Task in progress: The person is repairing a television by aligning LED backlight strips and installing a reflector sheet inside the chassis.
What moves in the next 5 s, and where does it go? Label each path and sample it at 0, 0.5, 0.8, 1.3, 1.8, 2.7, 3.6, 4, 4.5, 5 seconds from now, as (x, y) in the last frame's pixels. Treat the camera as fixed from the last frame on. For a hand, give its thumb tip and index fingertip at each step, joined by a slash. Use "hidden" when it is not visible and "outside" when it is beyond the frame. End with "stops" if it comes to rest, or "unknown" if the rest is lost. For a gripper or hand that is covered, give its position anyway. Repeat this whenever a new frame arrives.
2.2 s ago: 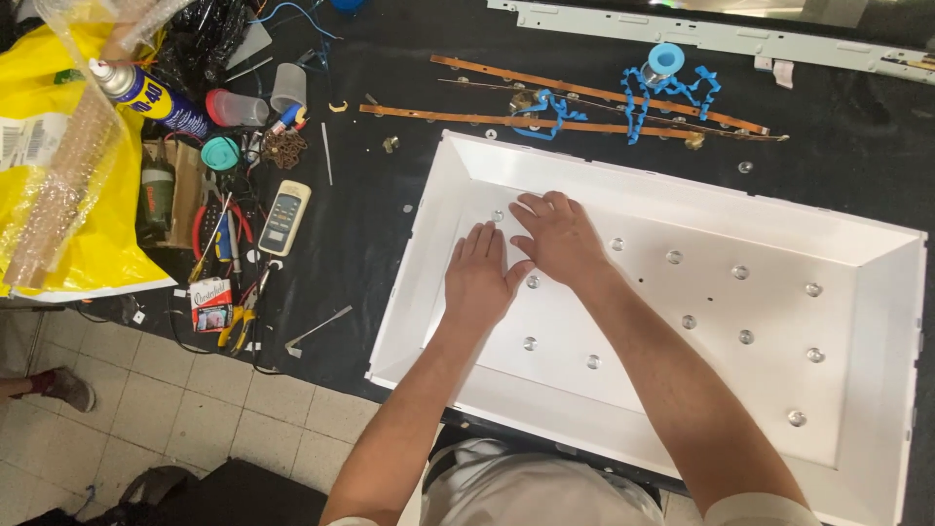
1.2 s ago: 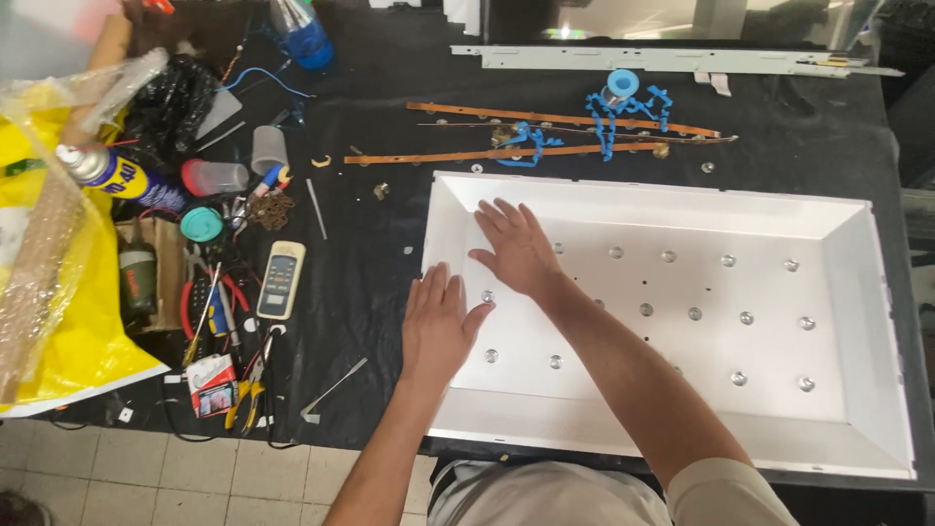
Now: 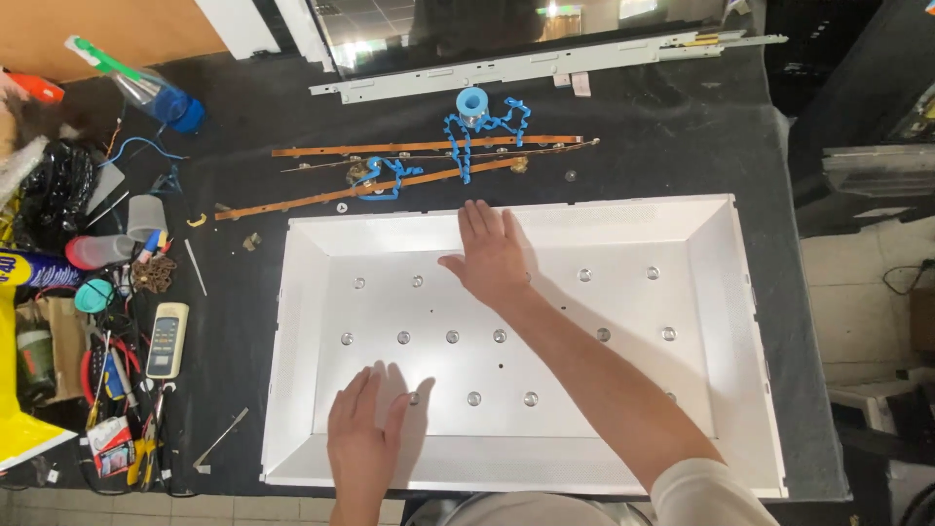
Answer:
TV chassis with white reflector sheet: (511, 343) (511, 343) (511, 343) (511, 343) (508, 337) (524, 327) (532, 330) (524, 308) stops
left hand: (402, 400)/(378, 374) (447, 400)/(422, 368) (422, 418)/(403, 393) (356, 482)/(355, 502) (316, 499)/(334, 520) (349, 487)/(368, 498) (340, 475)/(360, 492) (285, 492)/(324, 507) (243, 522)/(269, 514) (282, 513)/(290, 508)
right hand: (439, 255)/(462, 208) (499, 253)/(514, 208) (624, 237)/(646, 199) (757, 455)/(793, 447) (675, 487)/(657, 506) (598, 488)/(596, 504) (471, 512)/(471, 511) (489, 516)/(490, 514) outside outside

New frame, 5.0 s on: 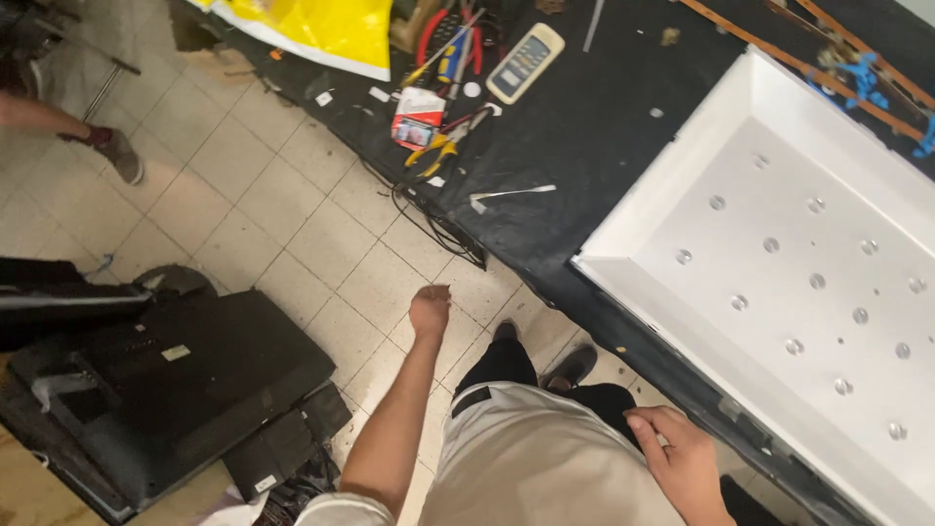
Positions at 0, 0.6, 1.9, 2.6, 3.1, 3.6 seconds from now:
black power cord: (435, 231) (435, 231) (435, 231) (440, 245) (379, 281) (342, 294)
left hand: (445, 290)/(445, 290) (449, 135)/(446, 128) (433, 362)/(423, 348) (468, 357)/(464, 357) (445, 364)/(447, 364) (389, 365)/(384, 381)
right hand: (636, 423)/(627, 422) (609, 398)/(593, 398) (486, 311)/(493, 310) (466, 274)/(472, 266) (426, 331)/(430, 331) unknown

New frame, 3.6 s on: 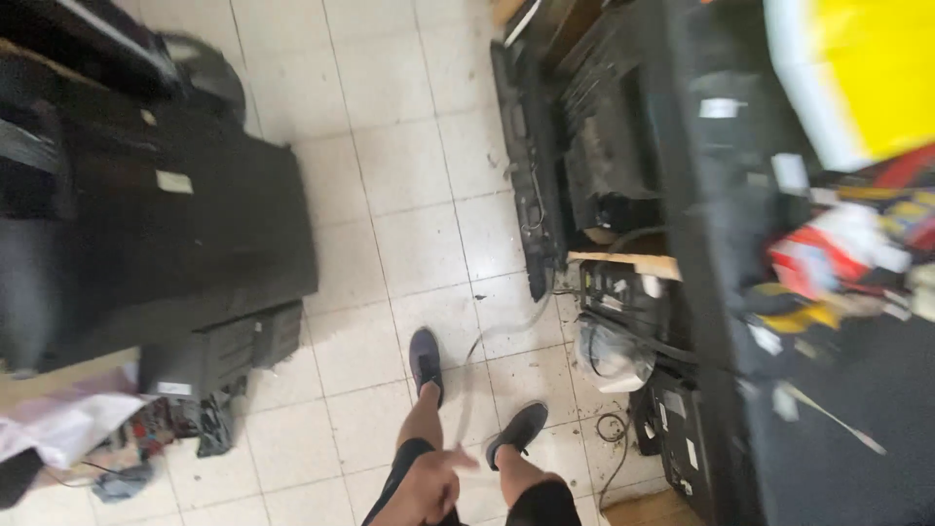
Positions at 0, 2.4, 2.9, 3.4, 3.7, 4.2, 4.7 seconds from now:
black power cord: (479, 343) hidden outside (387, 427) (466, 492) (448, 450) (447, 414)

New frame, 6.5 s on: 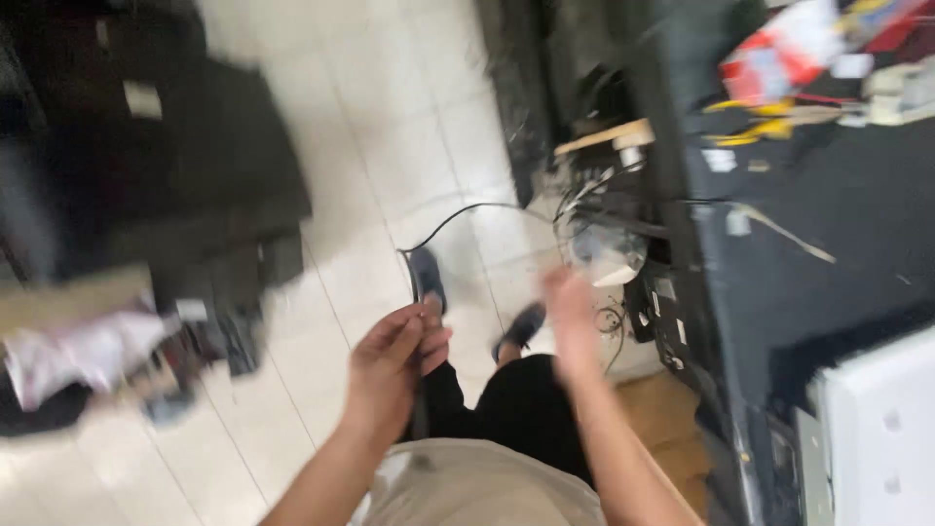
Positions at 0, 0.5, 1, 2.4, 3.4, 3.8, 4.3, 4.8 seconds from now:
TV chassis with white reflector sheet: (877, 438) (877, 438) (877, 438) outside outside outside outside outside
black power cord: (446, 219) (592, 337) (705, 457) (748, 475) outside outside outside outside
left hand: (419, 324)/(427, 315) (642, 459)/(635, 429) (792, 383)/(758, 376) (892, 402)/(836, 410) outside outside outside outside
right hand: (582, 276)/(553, 278) outside/(658, 504) outside outside outside outside outside outside

